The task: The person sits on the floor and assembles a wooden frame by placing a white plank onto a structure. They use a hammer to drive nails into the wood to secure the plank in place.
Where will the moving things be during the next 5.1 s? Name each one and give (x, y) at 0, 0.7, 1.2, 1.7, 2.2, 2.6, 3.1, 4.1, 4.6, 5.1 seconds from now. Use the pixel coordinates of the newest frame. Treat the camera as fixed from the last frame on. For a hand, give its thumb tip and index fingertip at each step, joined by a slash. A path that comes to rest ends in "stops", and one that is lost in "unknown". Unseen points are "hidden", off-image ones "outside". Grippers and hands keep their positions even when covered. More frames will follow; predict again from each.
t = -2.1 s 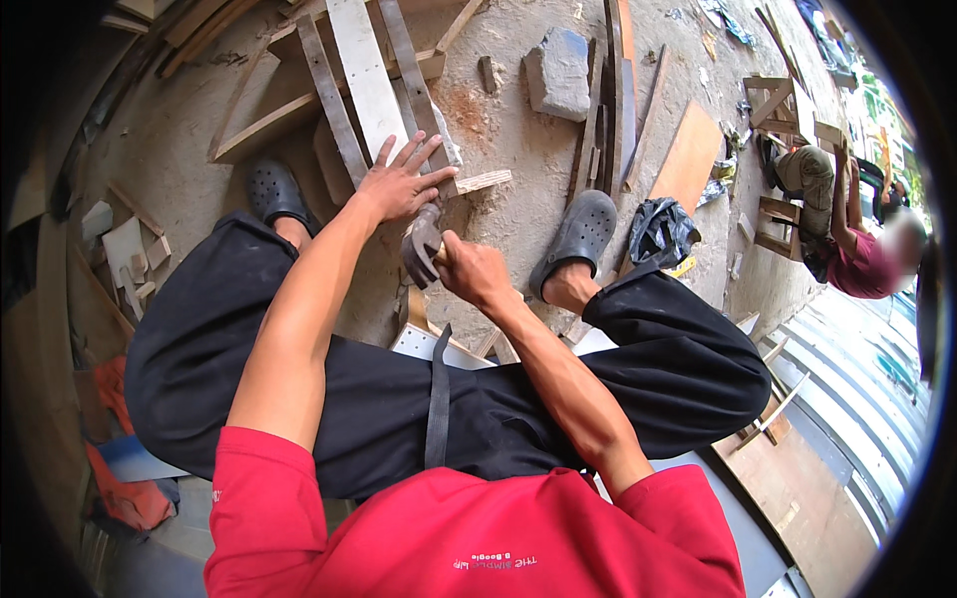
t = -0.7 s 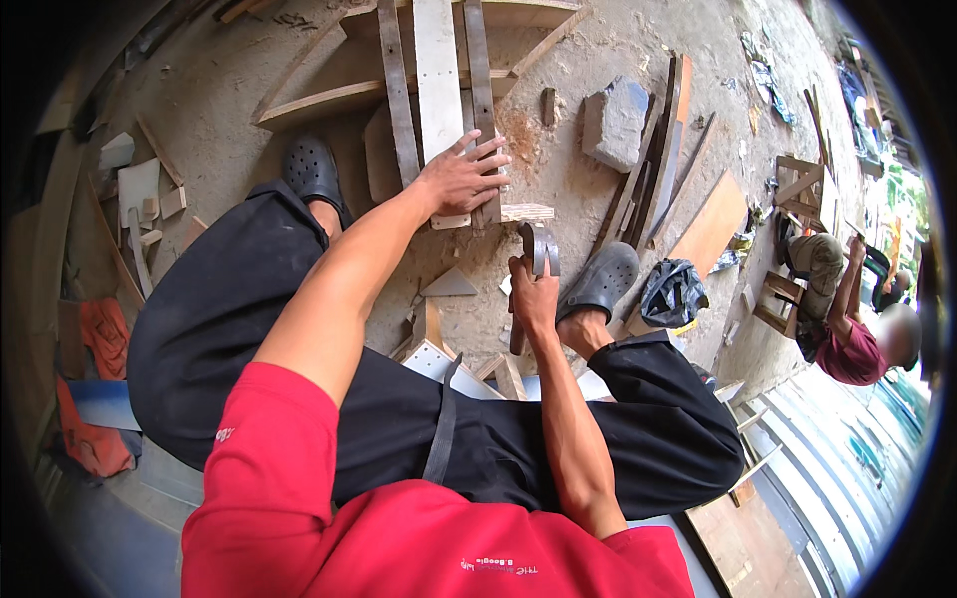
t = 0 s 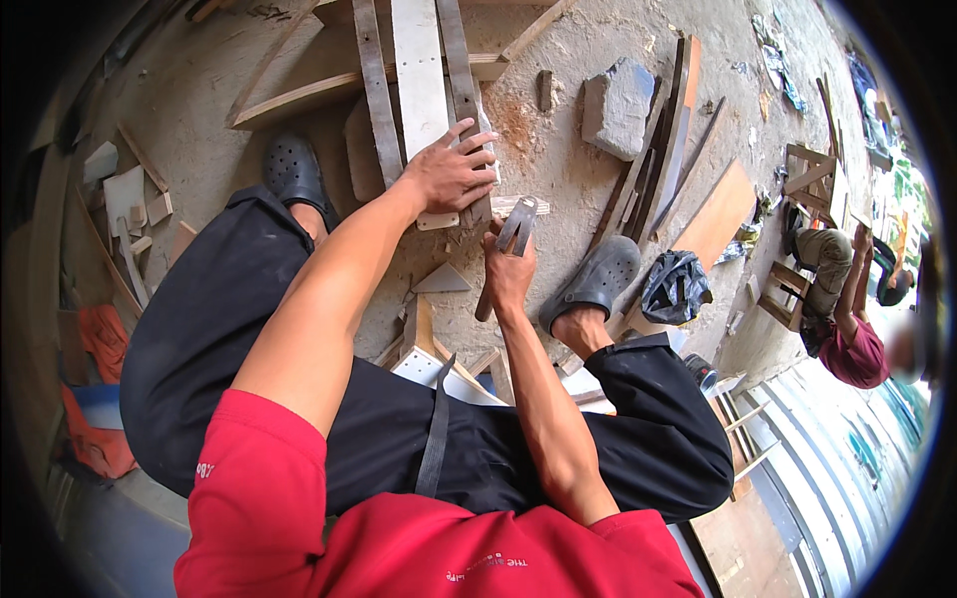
claw hammer: (510, 245) (511, 232) (513, 234) (512, 221) (507, 222) (510, 220) (512, 217) (521, 255) (464, 271) (462, 283)
left hand: (489, 188)/(488, 177) (486, 183)/(490, 168) (485, 189)/(492, 172) (478, 173)/(450, 126) (477, 178)/(492, 151) (478, 186)/(497, 165) (469, 222)/(492, 184) (481, 208)/(499, 192) (473, 208)/(492, 192) (472, 207)/(491, 191)
right hand: (491, 234)/(503, 224) (492, 221)/(508, 215) (491, 221)/(505, 219) (487, 217)/(504, 209) (486, 216)/(503, 209) (487, 216)/(501, 210) (489, 215)/(504, 209) (496, 242)/(505, 245) (464, 281)/(481, 277) (466, 282)/(476, 278)

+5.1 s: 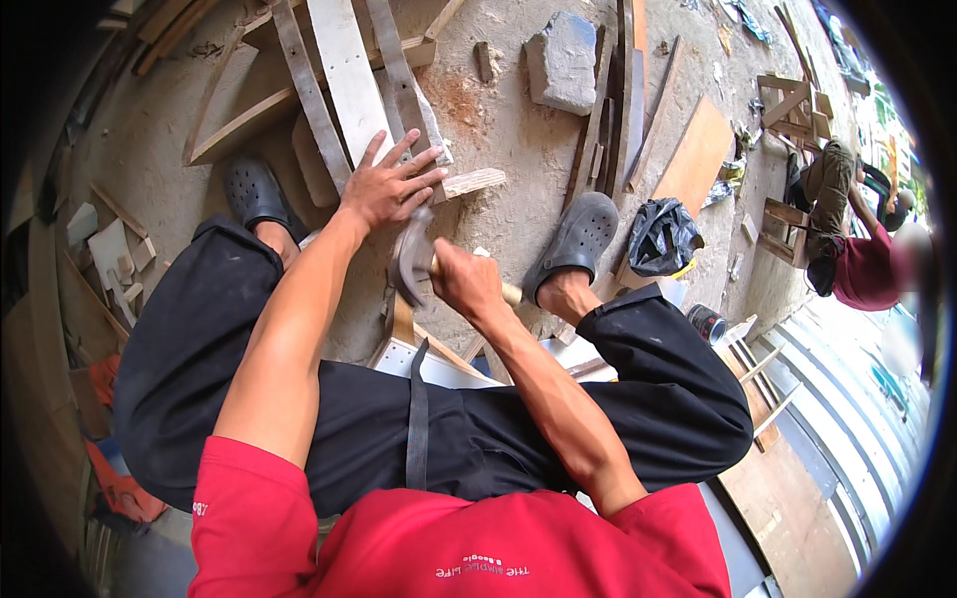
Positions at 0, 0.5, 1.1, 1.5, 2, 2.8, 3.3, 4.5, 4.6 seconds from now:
claw hammer: (431, 266) (426, 264) (468, 248) (487, 248) (484, 236) (474, 232) (491, 236) (440, 265) (443, 244)
right hand: (435, 265)/(443, 258) (433, 264)/(444, 255) (437, 248)/(448, 239) (449, 241)/(464, 247) (463, 227)/(471, 238) (445, 228)/(451, 235) (463, 237)/(474, 238) (452, 261)/(457, 254) (452, 247)/(459, 241)

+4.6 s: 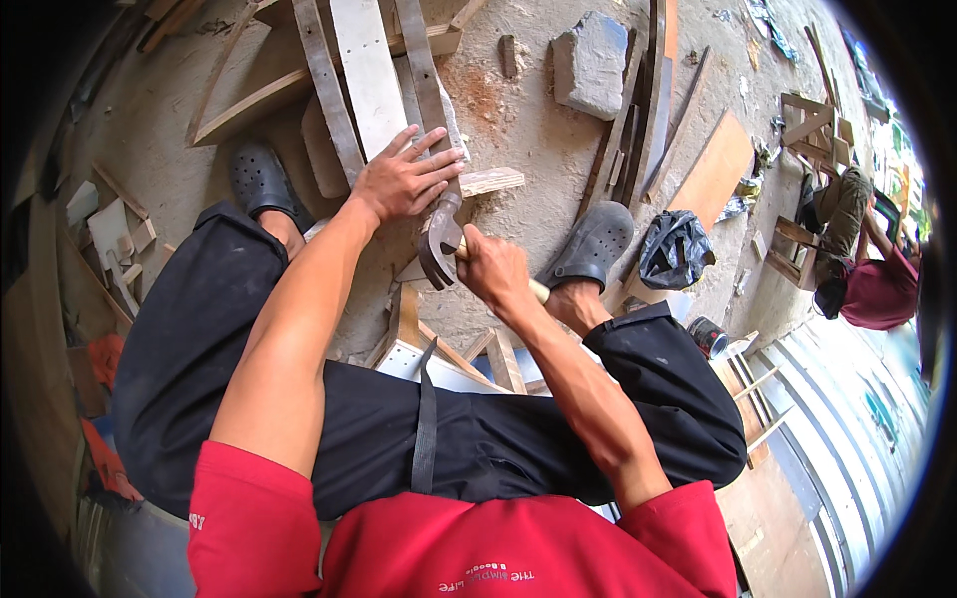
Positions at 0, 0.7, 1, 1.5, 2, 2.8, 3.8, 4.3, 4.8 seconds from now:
claw hammer: (455, 248) (490, 256) (487, 247) (495, 261) (481, 243) (489, 239) (486, 230) (481, 225) (498, 248)
left hand: (442, 185)/(460, 167) (449, 181)/(467, 164) (449, 182)/(468, 164) (450, 183)/(468, 166) (452, 181)/(470, 163) (450, 181)/(468, 163) (445, 178)/(464, 160) (443, 177)/(463, 152) (449, 209)/(439, 156)
right hand: (463, 251)/(471, 246) (466, 259)/(471, 257) (451, 244)/(467, 257) (467, 263)/(474, 278) (463, 243)/(468, 253) (463, 242)/(465, 248) (458, 229)/(463, 229) (467, 227)/(468, 227) (492, 251)/(491, 251)

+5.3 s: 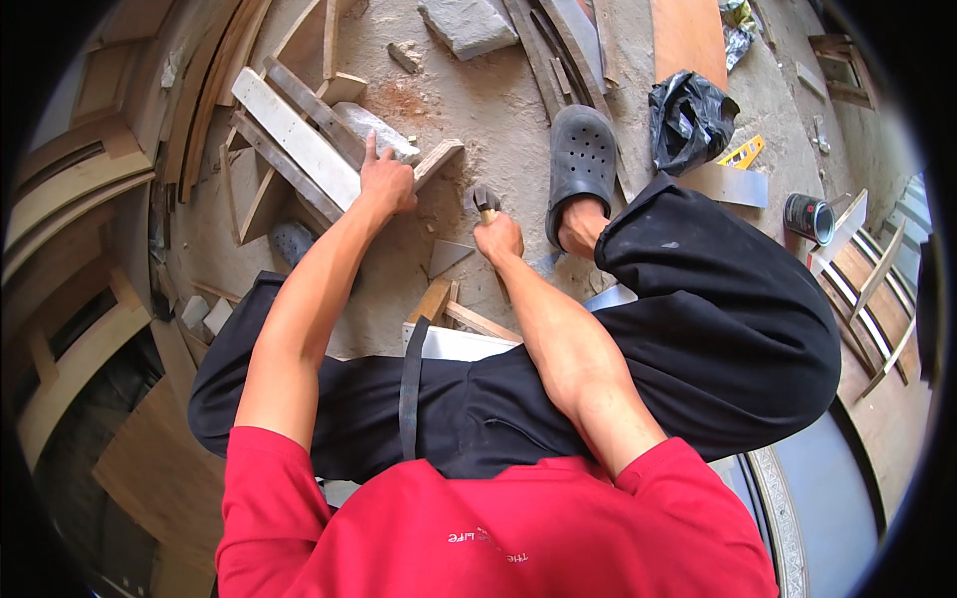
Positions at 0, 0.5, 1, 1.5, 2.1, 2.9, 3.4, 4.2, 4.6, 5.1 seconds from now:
claw hammer: (487, 215) (485, 216) (472, 220) (470, 227) (478, 233) (437, 233) (449, 219) (435, 206) (433, 210) (441, 224)
wooden frame with white plank: (299, 142) (299, 141) (296, 138) (297, 140) (298, 143) (309, 129) (301, 134) (313, 131) (308, 131) (271, 141)
left hand: (405, 198)/(394, 187) (407, 210)/(397, 179) (411, 219)/(375, 170) (415, 215)/(389, 191) (435, 257)/(420, 226) (376, 203)/(348, 202) (371, 181)/(341, 176) (355, 137)/(324, 164) (345, 137)/(321, 155) (303, 154)/(282, 169)
right hand: (482, 227)/(489, 223) (477, 229)/(484, 225) (473, 232)/(477, 227) (486, 234)/(494, 229) (503, 229)/(519, 224) (492, 197)/(508, 178) (490, 168)/(500, 171) (489, 175)/(497, 178) (490, 175)/(496, 177) (489, 218)/(505, 212)

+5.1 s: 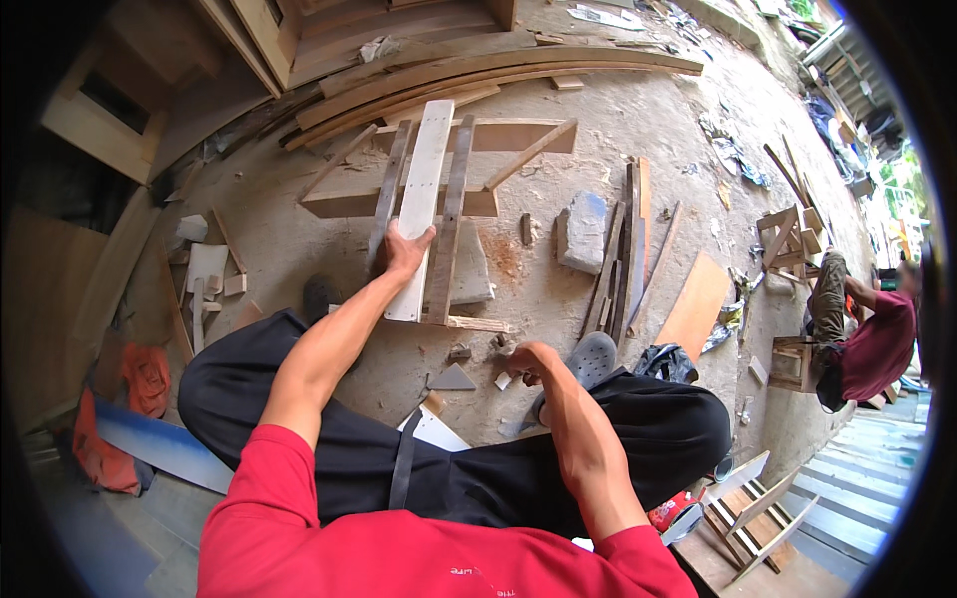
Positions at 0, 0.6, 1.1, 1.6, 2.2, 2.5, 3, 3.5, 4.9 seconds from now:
claw hammer: (508, 356) (508, 347) (508, 347) (508, 347) (508, 347) (508, 347) (508, 347) (515, 350) (565, 342)
wooden frame with white plank: (420, 197) (352, 208) (335, 211) (361, 204) (425, 228) (439, 239) (433, 249) (424, 235) (422, 236)
flat gray concrete block: (456, 266) (435, 266) (437, 268) (498, 241) (654, 281) (650, 292) stops
left hand: (438, 232)/(405, 222) (357, 257)/(332, 245) (344, 257)/(322, 248) (374, 238)/(353, 234) (438, 268)/(409, 255) (452, 277)/(423, 266) (447, 288)/(412, 273) (435, 273)/(408, 260) (381, 252)/(388, 220)
right hand: (507, 372)/(515, 375) (468, 293)/(484, 296) (468, 285)/(478, 301) (528, 238)/(544, 255) (670, 313)/(650, 317) (652, 319)/(633, 337) (561, 313)/(572, 333) (525, 366)/(536, 366) (574, 367)/(586, 378)

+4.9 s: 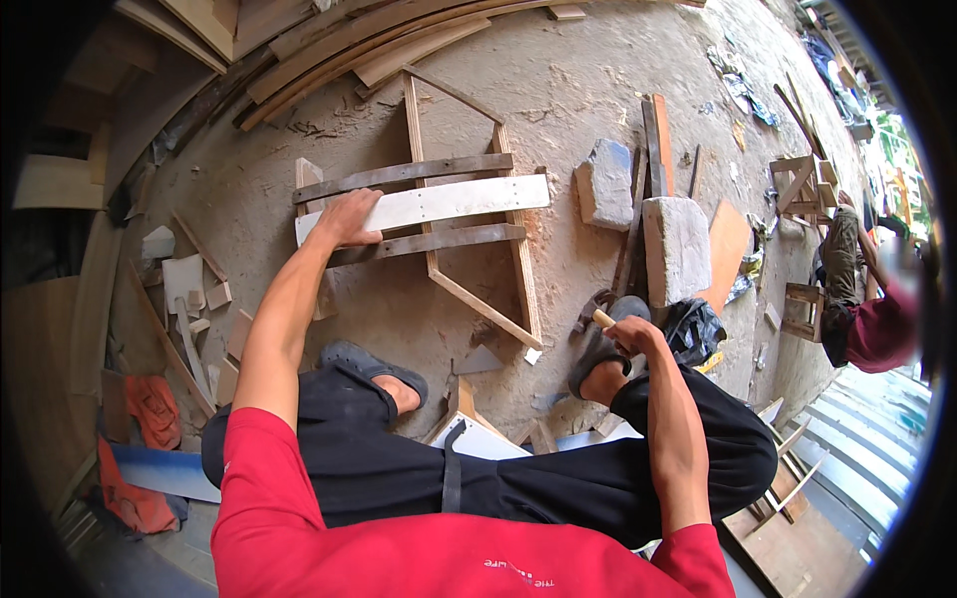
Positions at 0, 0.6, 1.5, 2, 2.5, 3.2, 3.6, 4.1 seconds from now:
claw hammer: (603, 318) (583, 324) (571, 343) (568, 338) (567, 324) stops
wooden frame with white plank: (423, 206) (419, 198) (420, 218) (417, 220) stops
left hand: (377, 233)/(379, 193) (472, 272)/(420, 265) (451, 297)/(404, 274) (508, 259)/(503, 262) (500, 264)/(490, 270) (504, 266)/(489, 272) (504, 267)/(489, 272) (496, 265)/(488, 273)
right hand: (605, 334)/(617, 344) (583, 330)/(588, 335) (585, 351)/(582, 347) (579, 354)/(577, 352) (574, 334)/(579, 330) (579, 332)/(586, 328) (578, 331)/(585, 330) (573, 346)/(576, 344)

